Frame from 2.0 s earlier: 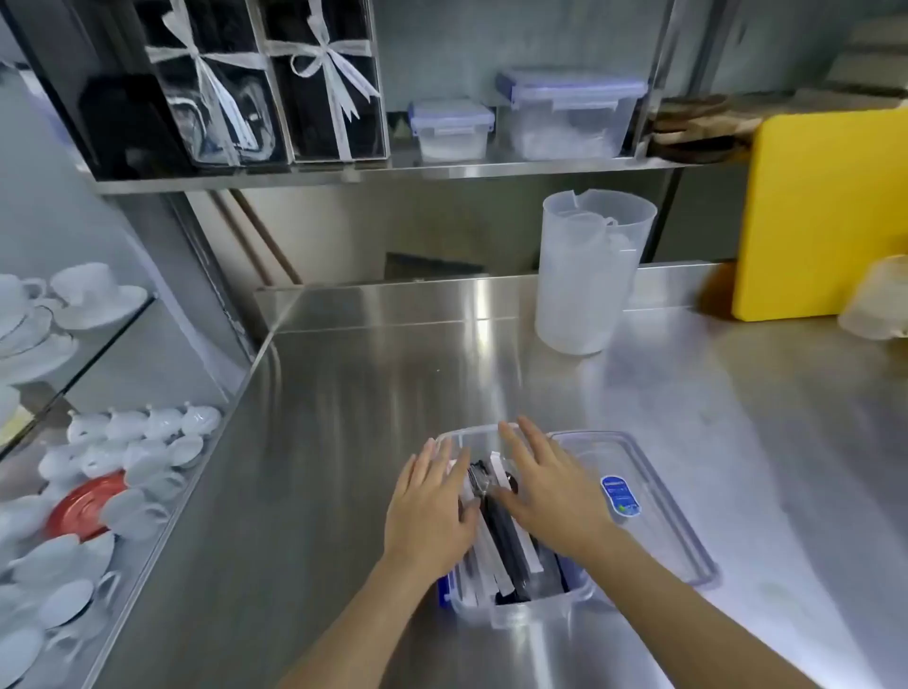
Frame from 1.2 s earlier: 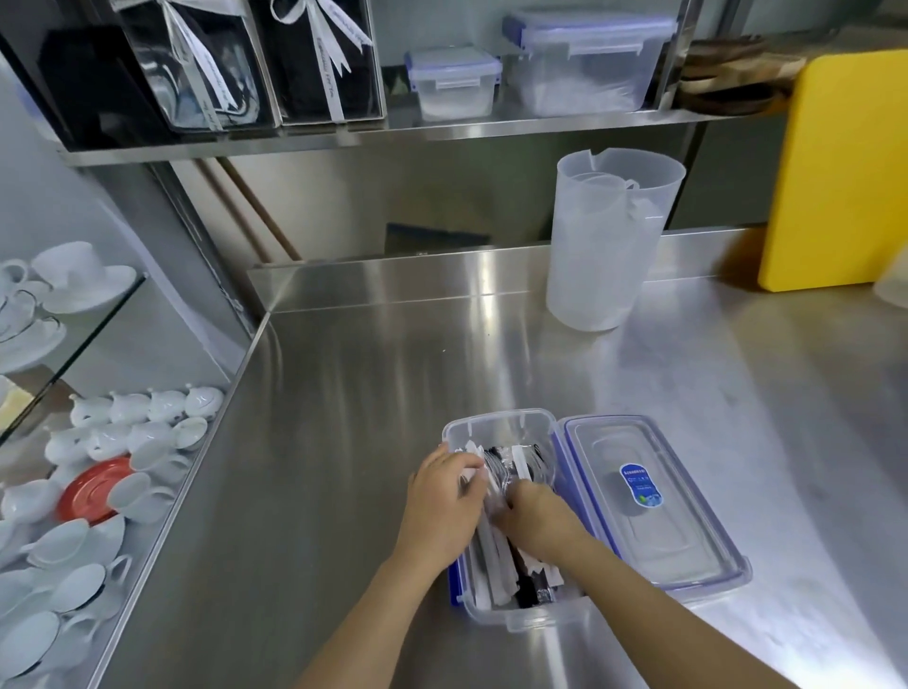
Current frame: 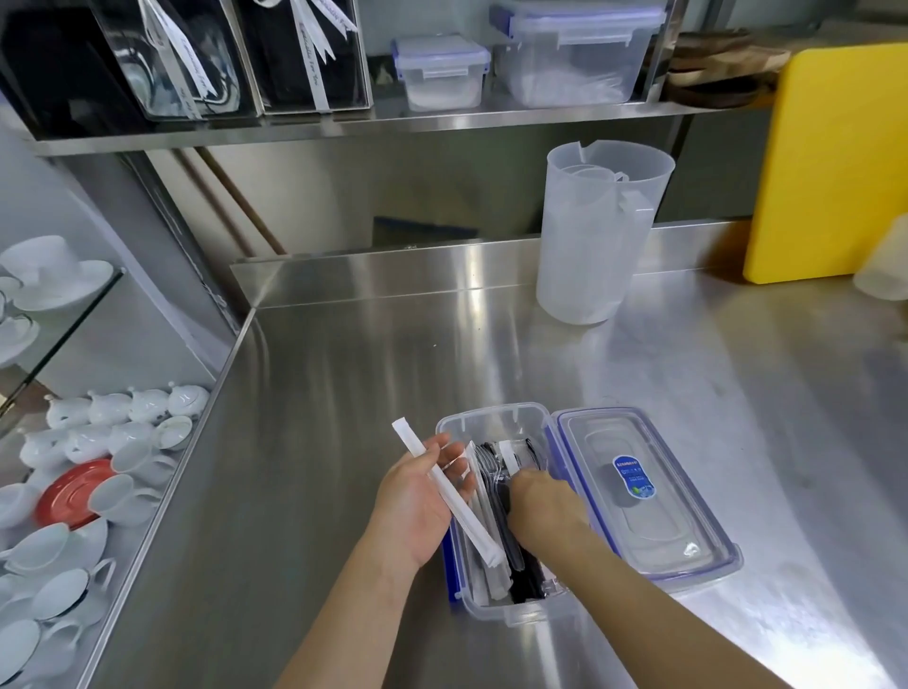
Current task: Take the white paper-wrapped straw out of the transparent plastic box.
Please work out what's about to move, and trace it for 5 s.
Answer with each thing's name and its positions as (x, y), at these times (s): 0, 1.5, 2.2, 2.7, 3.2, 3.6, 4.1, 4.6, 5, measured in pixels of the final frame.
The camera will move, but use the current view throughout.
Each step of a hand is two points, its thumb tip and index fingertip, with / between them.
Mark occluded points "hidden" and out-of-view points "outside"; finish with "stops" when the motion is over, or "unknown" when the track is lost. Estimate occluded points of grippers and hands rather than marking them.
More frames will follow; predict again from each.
white paper-wrapped straws: (448, 492) (413, 493) (414, 510) (406, 508) (433, 507) (462, 503) (390, 500) (399, 520) (402, 531)
black plastic straws: (512, 547) (512, 547) (512, 547) (512, 547) (512, 547) (512, 547) (512, 547) (520, 519) (525, 505)
left hand: (445, 444)/(459, 437) (403, 433)/(414, 453) (406, 452)/(417, 467) (411, 451)/(415, 467) (447, 454)/(458, 456) (475, 441)/(502, 449) (410, 440)/(404, 454) (420, 466)/(416, 480) (423, 478)/(418, 492)
right hand: (535, 500)/(529, 484) (479, 515)/(495, 520) (471, 513)/(491, 522) (491, 500)/(500, 509) (513, 480)/(532, 488) (469, 488)/(475, 514) (486, 517)/(475, 510) (487, 517)/(482, 508) (472, 524)/(493, 500)

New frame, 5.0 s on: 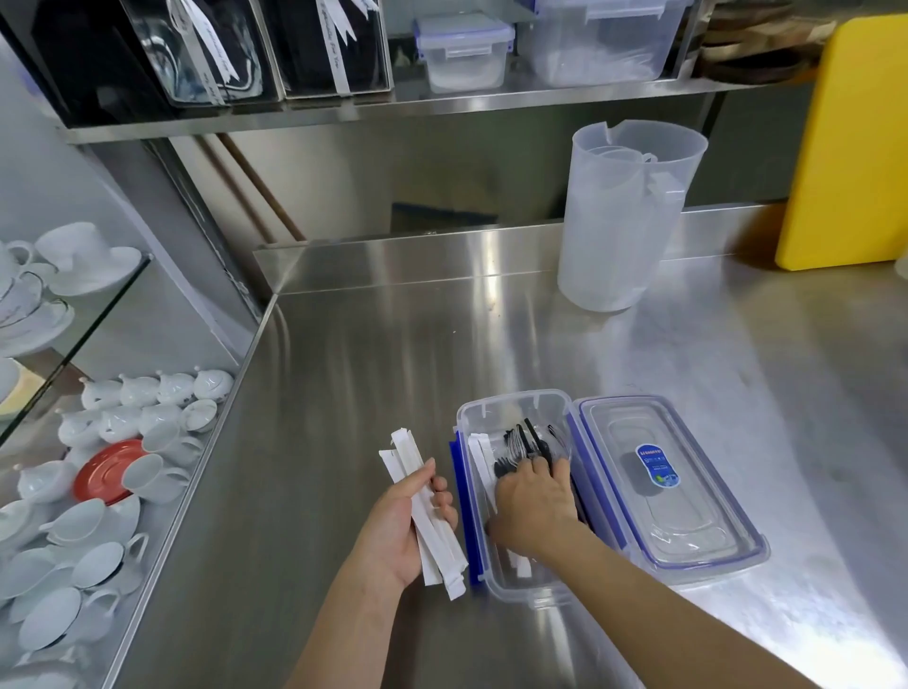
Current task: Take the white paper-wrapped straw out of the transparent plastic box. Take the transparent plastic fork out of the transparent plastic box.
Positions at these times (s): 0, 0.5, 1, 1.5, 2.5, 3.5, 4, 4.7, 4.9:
white paper-wrapped straws: (424, 513) (425, 503) (468, 484) (442, 450) (517, 509) (455, 414) (448, 418) (429, 442) (459, 479)
black plastic straws: (548, 490) (563, 540) (563, 540) (563, 540) (563, 540) (563, 540) (563, 540) (563, 540) (547, 496)
left hand: (444, 462)/(440, 476) (448, 447)/(442, 459) (491, 430)/(519, 443) (441, 391)/(446, 415) (583, 507)/(553, 505) (477, 362)/(464, 398) (462, 387)/(468, 419) (438, 397)/(444, 418) (483, 430)/(493, 446)
right hand: (492, 509)/(512, 486) (527, 497)/(535, 494) (486, 493)/(485, 489) (527, 419)/(494, 444) (485, 419)/(505, 417) (538, 399)/(490, 419) (480, 441)/(468, 424) (506, 489)/(495, 480) (502, 516)/(478, 474)

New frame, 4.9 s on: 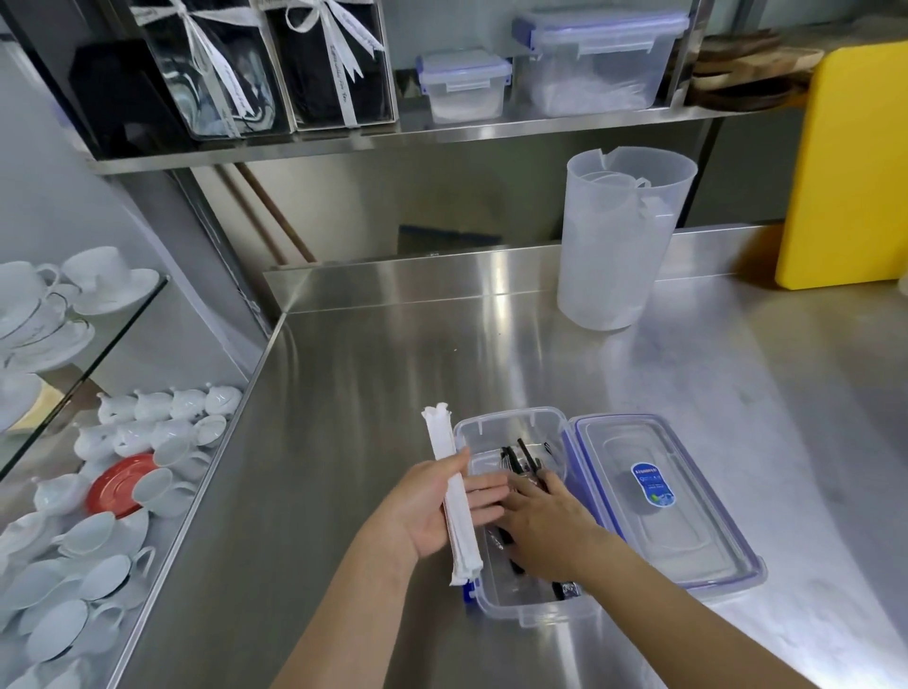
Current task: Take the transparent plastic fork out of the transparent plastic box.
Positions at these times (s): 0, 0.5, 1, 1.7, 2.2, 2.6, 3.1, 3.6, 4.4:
white paper-wrapped straws: (453, 494) (449, 496) (448, 499) (439, 499) (431, 499) (440, 495) (467, 500) (456, 503) (459, 507)
transparent plastic forks: hidden hidden hidden (550, 546) (549, 473) (519, 491) (509, 541) (480, 469) (493, 513)
black plastic straws: (536, 511) (538, 515) (532, 511) (495, 541) stops
left hand: (476, 446)/(487, 463) (472, 450)/(494, 462) (472, 451)/(491, 462) (461, 455)/(464, 467) (460, 451)/(444, 469) (473, 452)/(483, 455) (499, 458)/(511, 461) (488, 462)/(500, 459) (491, 470)/(497, 462)
right hand: (497, 532)/(473, 490) (519, 532)/(516, 509) (510, 495)/(515, 477) (550, 516)/(546, 498) (509, 507)/(513, 504) (514, 473)/(529, 496) (494, 460)/(491, 462) (474, 475)/(486, 502) (472, 485)/(485, 507)

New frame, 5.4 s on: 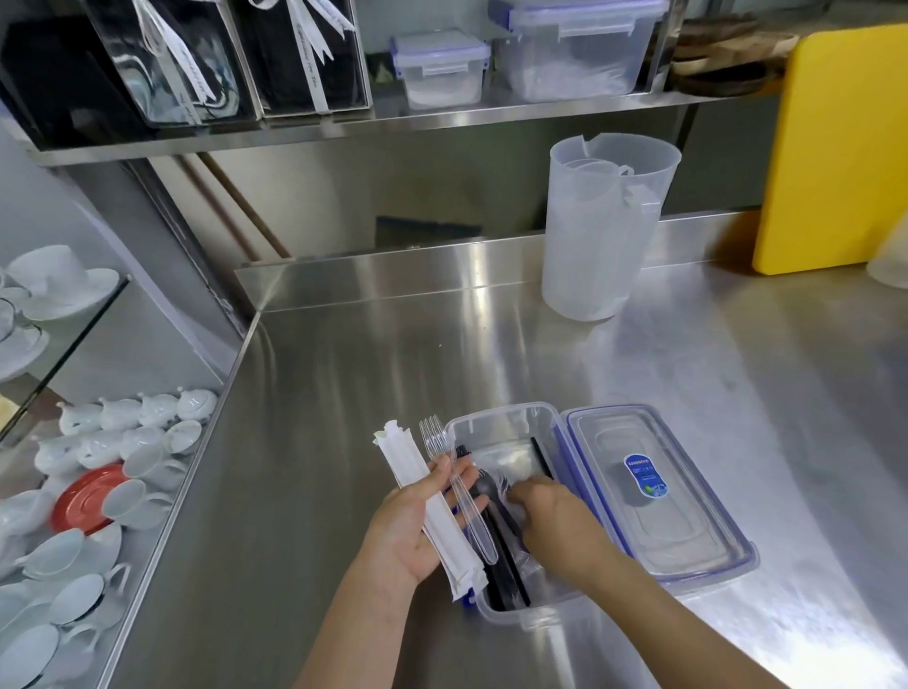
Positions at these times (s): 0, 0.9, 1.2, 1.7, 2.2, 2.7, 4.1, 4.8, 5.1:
white paper-wrapped straws: (431, 510) (420, 514) (420, 518) (426, 509) (442, 500) (449, 503) (430, 495) (413, 483) (415, 492)
transparent plastic forks: (458, 490) (448, 493) (448, 498) (454, 491) (474, 464) (472, 467) (504, 513) (478, 480) (476, 484)
black spoon in clear wrapper: (508, 519) (498, 527) (501, 525) (517, 491) stops
left hand: (457, 461)/(466, 457) (446, 466)/(457, 465) (448, 470)/(457, 470) (454, 466)/(461, 460) (468, 455)/(472, 449) (472, 461)/(476, 452) (479, 474)/(482, 471) (455, 449)/(452, 437) (456, 449)/(459, 459)
right hand: (524, 509)/(515, 506) (508, 513)/(512, 520) (502, 513)/(515, 511) (533, 475)/(536, 486) (461, 475)/(450, 478) (467, 462)/(479, 474) (481, 519)/(496, 545) (480, 495)/(493, 518) (479, 500)/(496, 523)

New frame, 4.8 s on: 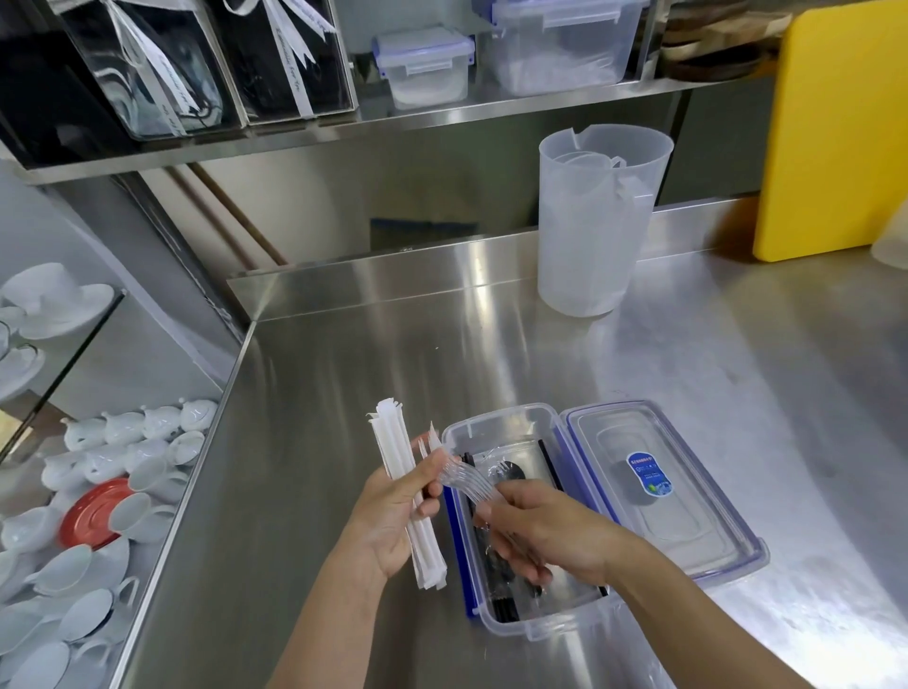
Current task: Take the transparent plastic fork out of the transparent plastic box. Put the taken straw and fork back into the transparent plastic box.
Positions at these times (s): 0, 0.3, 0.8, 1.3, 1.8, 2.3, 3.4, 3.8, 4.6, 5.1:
white paper-wrapped straws: (409, 493) (410, 502) (379, 494) (382, 490) (409, 487) (414, 489) (478, 469) (511, 492) (520, 530) (505, 556)
transparent plastic forks: (475, 487) (471, 492) (451, 488) (447, 484) (473, 481) (482, 489) (511, 529) (544, 540) (528, 540) (528, 540)
black plastic straws: (495, 568) (495, 568) (495, 568) (518, 491) (548, 535) (548, 535) (548, 535) (548, 535) (548, 535) (549, 521)
left hand: (450, 457)/(448, 443) (451, 457)/(456, 465) (417, 454)/(427, 456) (423, 451)/(431, 456) (452, 452)/(462, 453) (458, 456)/(468, 451) (514, 476)/(491, 442) (522, 454)/(494, 450) (480, 450)/(510, 437) (506, 514)/(499, 515)
right hand: (477, 503)/(491, 526) (476, 508)/(493, 532) (507, 483)/(505, 488) (544, 567)/(535, 541) (492, 442)/(484, 461) (512, 480)/(510, 479) (487, 526)/(515, 534) (519, 521)/(531, 528) (502, 535)/(528, 536) (532, 511)/(521, 509)

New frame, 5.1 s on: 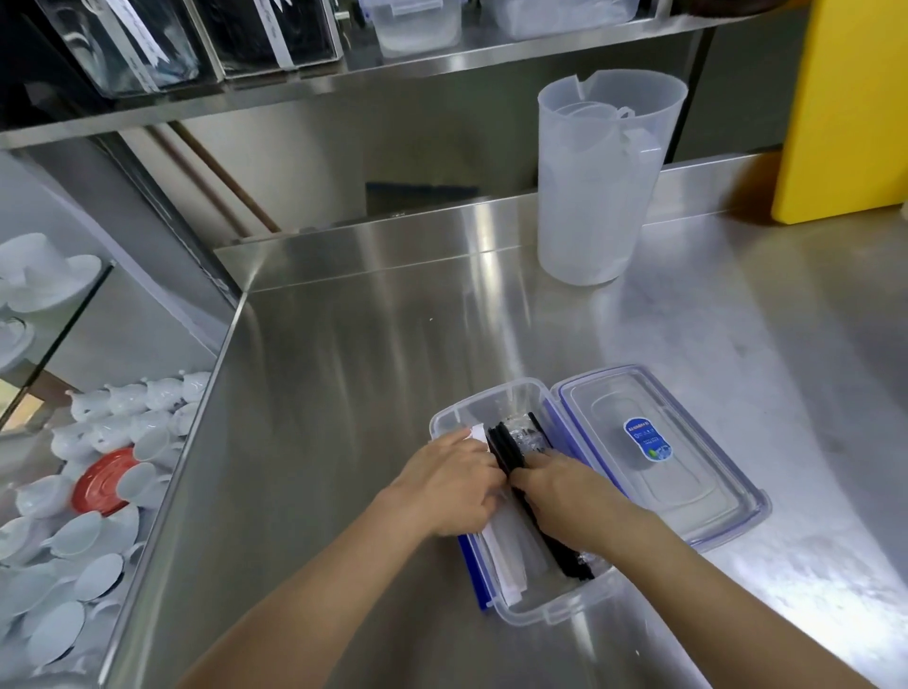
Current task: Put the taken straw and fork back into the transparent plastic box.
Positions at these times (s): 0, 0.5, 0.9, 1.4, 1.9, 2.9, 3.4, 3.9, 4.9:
black spoon in clear wrapper: hidden hidden (553, 514) (553, 514) (547, 503) (598, 404) (592, 416) (550, 410) (587, 422)
black utensil in clear wrapper: hidden hidden hidden (556, 509) (556, 509) (556, 509) (556, 478) (558, 428) (609, 416)
left hand: (498, 489)/(493, 489) (489, 482)/(473, 483) (496, 476)/(500, 484) (505, 429)/(502, 438) (549, 457)/(525, 452) (550, 443)/(504, 422) (539, 414)/(505, 427) (540, 354)/(524, 381) (517, 402)/(513, 416)
right hand: (526, 486)/(516, 483) (545, 547)/(532, 524) (561, 492)/(516, 500) (563, 443)/(539, 426) (570, 429)/(561, 429) (593, 411)/(579, 410) (557, 418)/(562, 400) (527, 423)/(551, 375) (560, 431)/(565, 427)

